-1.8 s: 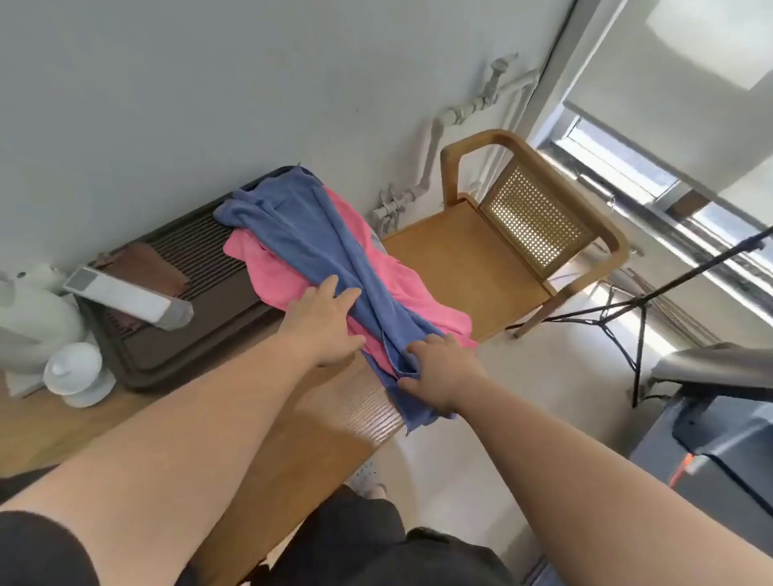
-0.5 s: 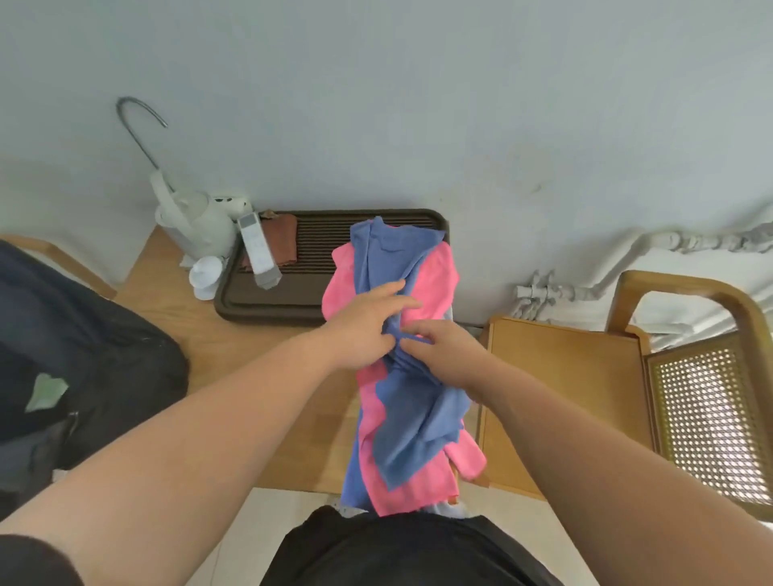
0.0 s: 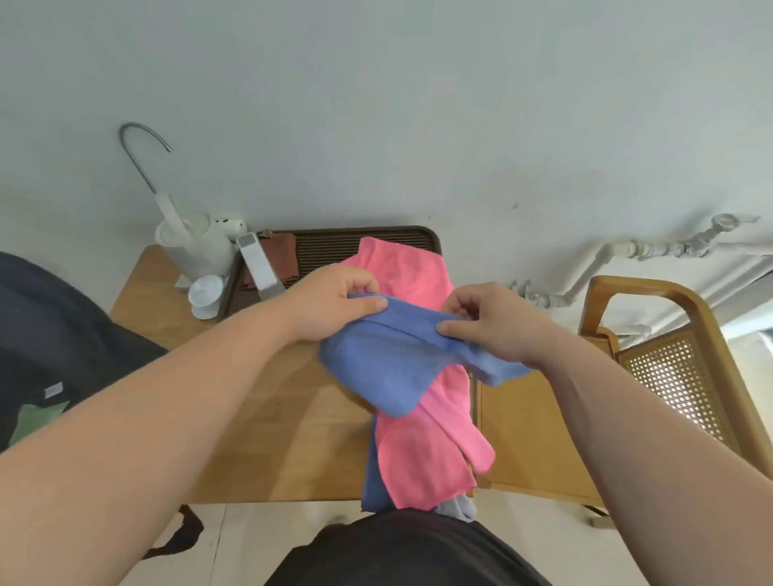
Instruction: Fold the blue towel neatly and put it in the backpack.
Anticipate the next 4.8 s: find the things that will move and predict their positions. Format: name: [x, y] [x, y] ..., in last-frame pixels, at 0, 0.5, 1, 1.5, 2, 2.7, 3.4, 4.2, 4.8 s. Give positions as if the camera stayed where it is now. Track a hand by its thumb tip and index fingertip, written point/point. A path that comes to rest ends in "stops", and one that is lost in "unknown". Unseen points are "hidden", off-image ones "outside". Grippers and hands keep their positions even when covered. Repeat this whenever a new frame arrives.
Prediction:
blue towel: [405, 347] [311, 392] [332, 428] [362, 448] [367, 412] [364, 378] [375, 383] [358, 367] [350, 367]
left hand: [384, 303]/[374, 312] [286, 334]/[282, 350] [263, 424]/[252, 439] [291, 397]/[284, 411] [298, 336]/[293, 346] [324, 368]/[314, 346] [330, 441]/[311, 417] [286, 420]/[273, 424] [250, 428]/[237, 428]
right hand: [441, 327]/[447, 328] [403, 399]/[407, 392] [444, 383]/[418, 387] [462, 392]/[450, 393] [456, 343]/[448, 352] [438, 366]/[463, 354] [453, 422]/[458, 408] [292, 394]/[291, 376] [296, 422]/[313, 411]

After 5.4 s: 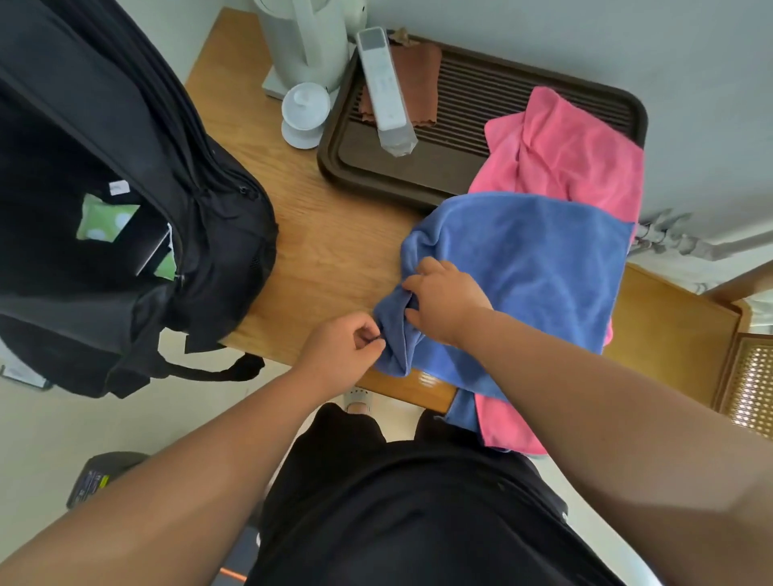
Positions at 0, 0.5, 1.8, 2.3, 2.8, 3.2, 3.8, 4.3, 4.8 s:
blue towel: [513, 280] [518, 282] [476, 271] [447, 288] [424, 296] [458, 265] [460, 267] [371, 286] [475, 289]
left hand: [380, 340]/[377, 339] [405, 311]/[396, 307] [327, 300]/[321, 312] [300, 307]/[283, 313] [284, 288]/[263, 295] [288, 314]/[267, 327] [302, 336]/[283, 349] [269, 305]/[240, 313] [403, 348]/[387, 339]
right hand: [405, 304]/[402, 287] [411, 272]/[411, 276] [358, 250]/[342, 242] [357, 225]/[353, 228] [348, 170]/[327, 157] [308, 240]/[302, 211] [362, 263]/[352, 260] [255, 157]/[266, 111] [421, 198]/[427, 162]

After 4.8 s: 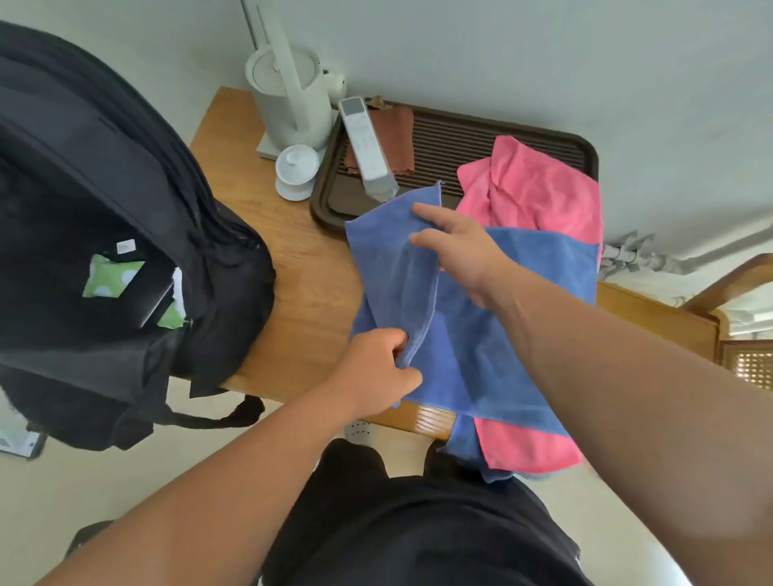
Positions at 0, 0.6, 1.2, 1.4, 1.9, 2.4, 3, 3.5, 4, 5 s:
blue towel: [465, 314] [494, 325] [474, 324] [466, 325] [469, 327] [372, 338] [371, 332] [372, 328] [371, 328] [391, 341]
left hand: [404, 374]/[388, 366] [485, 364]/[462, 376] [388, 365]/[377, 373] [376, 377]/[367, 377] [370, 384]/[367, 383] [277, 379]/[269, 365] [414, 401]/[392, 382] [397, 406]/[390, 398] [387, 397]/[371, 412] [435, 428]/[421, 432]
right hand: [409, 236]/[412, 206] [516, 276]/[524, 262] [406, 259]/[395, 250] [402, 253]/[399, 254] [417, 260]/[409, 257] [348, 257]/[306, 222] [427, 326]/[430, 293] [412, 302]/[420, 267] [418, 302]/[433, 285] [474, 324]/[480, 326]

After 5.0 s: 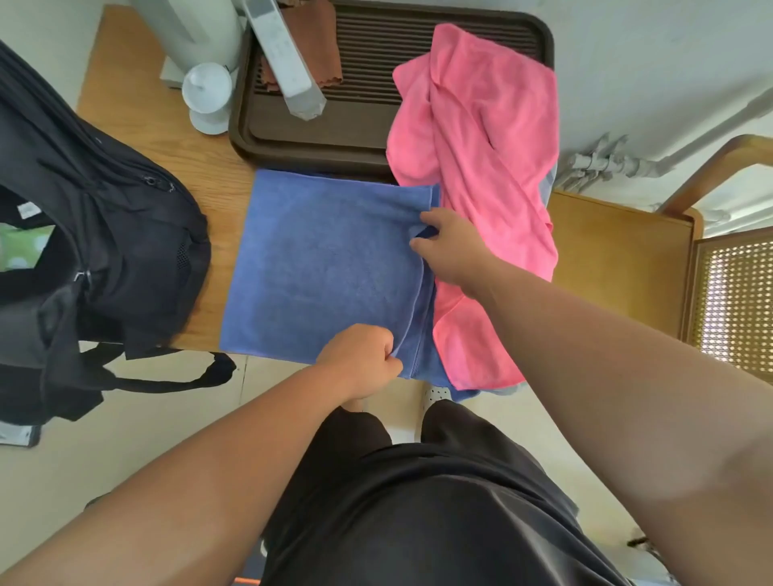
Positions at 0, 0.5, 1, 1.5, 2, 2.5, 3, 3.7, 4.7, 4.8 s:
blue towel: [332, 273] [340, 273] [343, 274] [331, 299] [324, 306] [334, 257] [335, 241] [337, 241] stops
left hand: [390, 356]/[374, 362] [410, 358]/[396, 369] [329, 296]/[307, 259] [292, 252]/[287, 231] [260, 245]/[276, 243] [253, 164]/[259, 169] [247, 236]/[255, 238] [251, 208]/[257, 210] [320, 273]/[309, 218] [319, 280]/[306, 224]
right hand: [421, 243]/[428, 246] [423, 252]/[431, 230] [365, 289]/[368, 241] [386, 251]/[383, 231] [391, 259]/[386, 248] [449, 174]/[441, 170] [426, 272]/[416, 264] [420, 240]/[416, 230] [340, 274]/[354, 218] [343, 280]/[356, 220]

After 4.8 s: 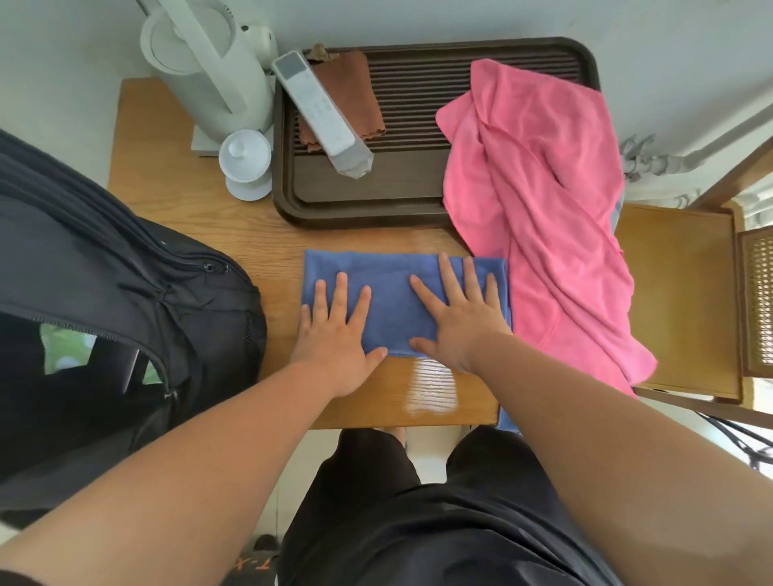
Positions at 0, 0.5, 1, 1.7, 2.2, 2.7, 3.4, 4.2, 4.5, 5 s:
blue towel: [403, 303] [404, 335] [407, 334] [422, 331] [448, 324] [454, 324] [425, 330] [420, 349] [415, 314] [412, 326]
left hand: [385, 343]/[363, 284] [354, 336]/[341, 311] [330, 329]/[315, 326] [399, 312]/[382, 284] [475, 313]/[464, 286] [470, 336]/[426, 287] [413, 343]/[370, 295] [401, 350]/[383, 312] [385, 293]/[384, 291] [418, 367]/[393, 306]
right hand: [411, 339]/[415, 273] [419, 354]/[425, 308] [397, 355]/[399, 299] [426, 329]/[416, 307] [488, 314]/[472, 287] [486, 333]/[478, 295] [457, 355]/[458, 327] [437, 350]/[430, 300] [440, 313]/[435, 275] [462, 322]/[448, 316]

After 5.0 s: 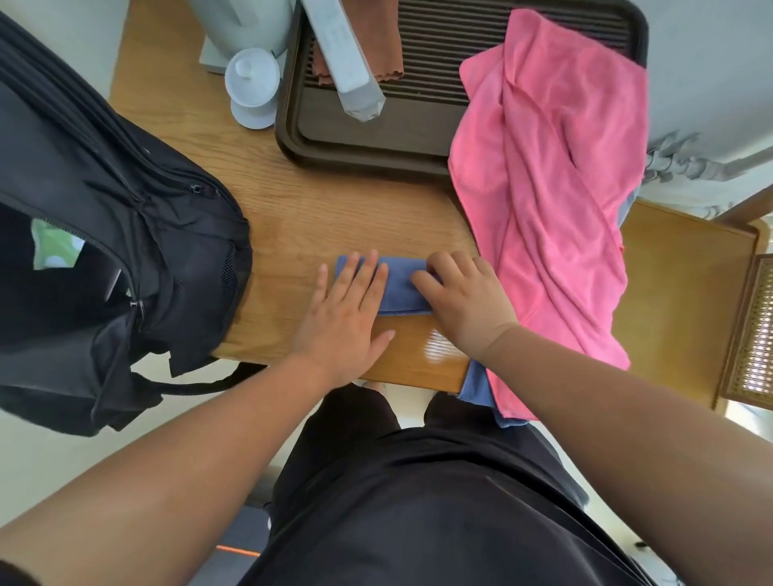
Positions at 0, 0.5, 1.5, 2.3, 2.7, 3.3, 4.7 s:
blue towel: [394, 285] [386, 290] [394, 290] [418, 238] [405, 235] outside [28, 244]
left hand: [392, 326]/[378, 261] [396, 337]/[377, 275] [387, 274]/[376, 235] [373, 223]/[362, 200] [376, 245]/[365, 222] outside outside
right hand: [444, 290]/[431, 281] [381, 266]/[390, 223] [391, 277]/[400, 234] [446, 227]/[493, 134] [417, 166]/[478, 54] outside outside/[43, 187]

